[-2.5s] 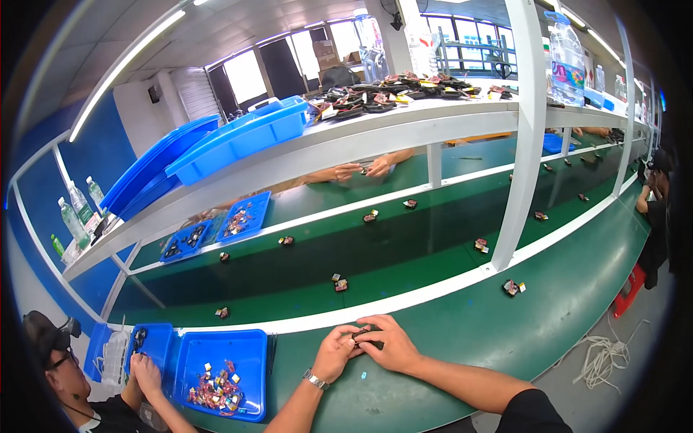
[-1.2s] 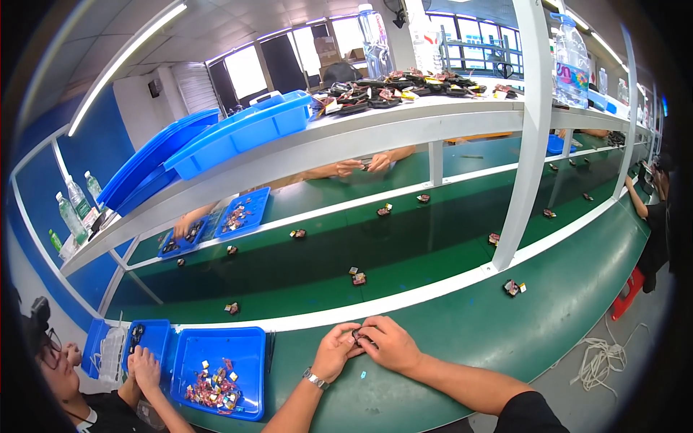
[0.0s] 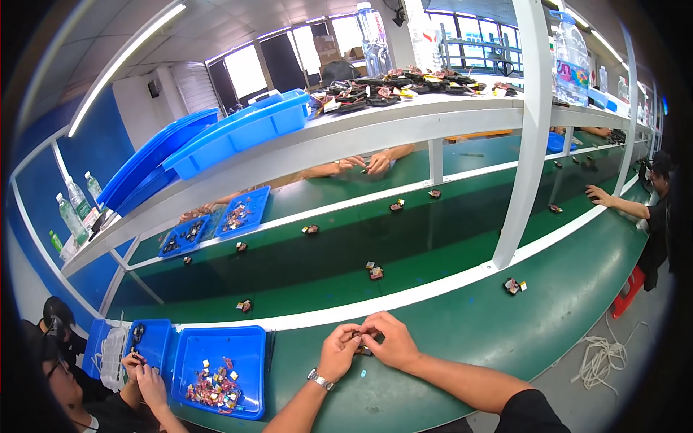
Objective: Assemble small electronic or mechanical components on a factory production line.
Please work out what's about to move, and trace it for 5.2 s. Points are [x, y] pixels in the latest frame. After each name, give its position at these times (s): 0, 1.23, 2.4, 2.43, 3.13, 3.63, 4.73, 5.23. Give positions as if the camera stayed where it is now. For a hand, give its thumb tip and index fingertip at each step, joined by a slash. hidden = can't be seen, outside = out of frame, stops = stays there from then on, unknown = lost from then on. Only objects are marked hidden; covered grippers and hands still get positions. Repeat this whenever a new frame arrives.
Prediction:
small black module with red wires: [364, 341] [491, 238] stops
small black module with red wires: [375, 272] [384, 267] [354, 334] [355, 333] [356, 335] [359, 336] [367, 334] [367, 334]
right hand: [364, 336]/[364, 329] [392, 272]/[403, 258] [368, 338]/[367, 330] [368, 338]/[366, 329] [372, 343]/[368, 336] [370, 342]/[368, 338] [360, 343]/[357, 337] [358, 344]/[353, 337]

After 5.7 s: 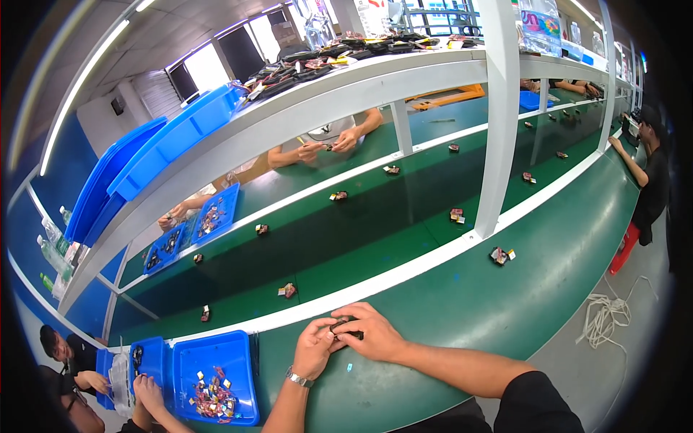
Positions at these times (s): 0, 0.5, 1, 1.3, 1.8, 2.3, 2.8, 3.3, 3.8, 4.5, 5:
small black module with red wires: [342, 328] [336, 329] [327, 331] [326, 335] [333, 340] [337, 338] [367, 257] [384, 250] stops
small black module with red wires: [288, 290] [288, 290] [288, 290] [288, 290] [288, 290] [288, 290] [288, 290] [253, 323] [229, 405] [243, 374] [250, 375]
left hand: [333, 331]/[334, 321] [330, 330]/[335, 319] [333, 330]/[337, 317] [334, 330]/[338, 318] [338, 328]/[339, 319] [341, 331]/[342, 320] [329, 319]/[331, 311] [332, 317]/[335, 311] [332, 323]/[347, 319] stops
right hand: [343, 336]/[335, 330] [344, 337]/[336, 328] [345, 333]/[344, 326] [344, 331]/[345, 325] [344, 330]/[345, 324] [347, 327]/[347, 319] [386, 242]/[393, 231] [338, 280]/[344, 252] [355, 337]/[335, 309] [344, 327]/[341, 320] [348, 330]/[344, 327]

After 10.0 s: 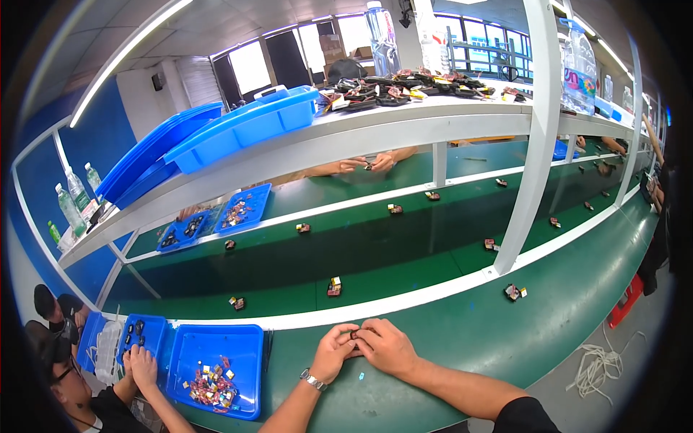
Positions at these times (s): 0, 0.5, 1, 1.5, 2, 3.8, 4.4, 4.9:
small black module with red wires: [355, 336] [365, 336] [364, 288] [441, 253] stops
small black module with red wires: [335, 287] [335, 287] [335, 287] [326, 296] [345, 375] [363, 341] stops
left hand: [354, 340]/[357, 328] [351, 338]/[352, 325] [339, 325]/[338, 314] [339, 321]/[343, 318] [349, 330]/[366, 332] [356, 343]/[362, 331] stops
right hand: [361, 342]/[362, 336] [359, 343]/[359, 334] [387, 280]/[393, 255] [351, 289]/[368, 269] [373, 348]/[361, 321] [366, 346]/[364, 341] stops

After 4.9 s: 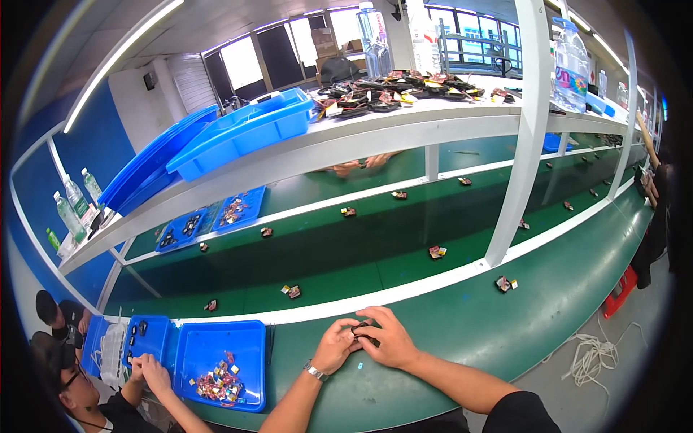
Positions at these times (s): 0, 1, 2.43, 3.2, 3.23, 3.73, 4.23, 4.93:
small black module with red wires: [360, 332] [358, 330] [356, 335] [369, 313] [370, 305] [392, 266] stops
small black module with red wires: [292, 291] [292, 291] [292, 291] [292, 291] [292, 291] [320, 298] [333, 337] [341, 333]
left hand: [352, 335]/[356, 323] [353, 332]/[357, 320] [355, 328]/[356, 320] [341, 322]/[342, 313] [336, 320]/[338, 313] [328, 317]/[331, 314] [327, 315]/[335, 313] [343, 326]/[349, 314]
right hand: [364, 340]/[358, 332] [362, 336]/[358, 329] [362, 332]/[361, 325] [375, 307]/[380, 297] [377, 299]/[383, 289] [345, 287]/[360, 268] [355, 325]/[353, 301] [363, 331]/[353, 320]

